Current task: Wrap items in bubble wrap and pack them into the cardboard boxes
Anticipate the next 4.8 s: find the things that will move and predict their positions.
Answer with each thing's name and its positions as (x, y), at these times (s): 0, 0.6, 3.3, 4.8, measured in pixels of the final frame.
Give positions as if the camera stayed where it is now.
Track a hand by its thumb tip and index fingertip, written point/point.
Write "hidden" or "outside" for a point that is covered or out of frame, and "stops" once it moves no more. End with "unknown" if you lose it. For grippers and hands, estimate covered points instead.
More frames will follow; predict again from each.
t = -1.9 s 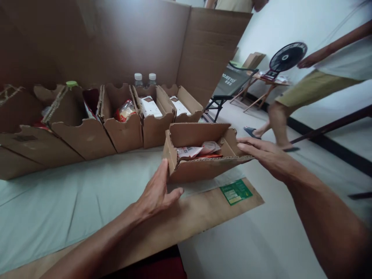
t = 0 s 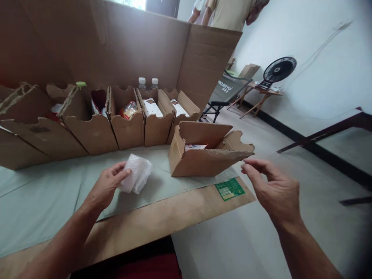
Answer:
open cardboard box with packets: (206, 153) (214, 147) (162, 142) (162, 142)
clear bubble wrap strip: (135, 174) (189, 177) (115, 176) (115, 177)
white rolled bubble wrap: hidden hidden (151, 123) (96, 171)
left hand: (135, 169)/(135, 167) (181, 174)/(185, 172) (89, 161)/(89, 152) (85, 172)/(84, 174)
right hand: (243, 164)/(241, 161) (226, 157)/(229, 151) (168, 116)/(167, 119) (151, 113)/(155, 119)

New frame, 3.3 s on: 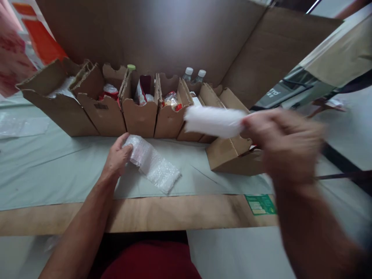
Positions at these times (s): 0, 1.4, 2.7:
white rolled bubble wrap: (214, 122) (137, 155) (158, 165)
left hand: (133, 144)/(130, 136) (128, 154)/(127, 156) (148, 172)/(152, 161)
right hand: (243, 119)/(234, 122) (197, 109)/(199, 115) unknown

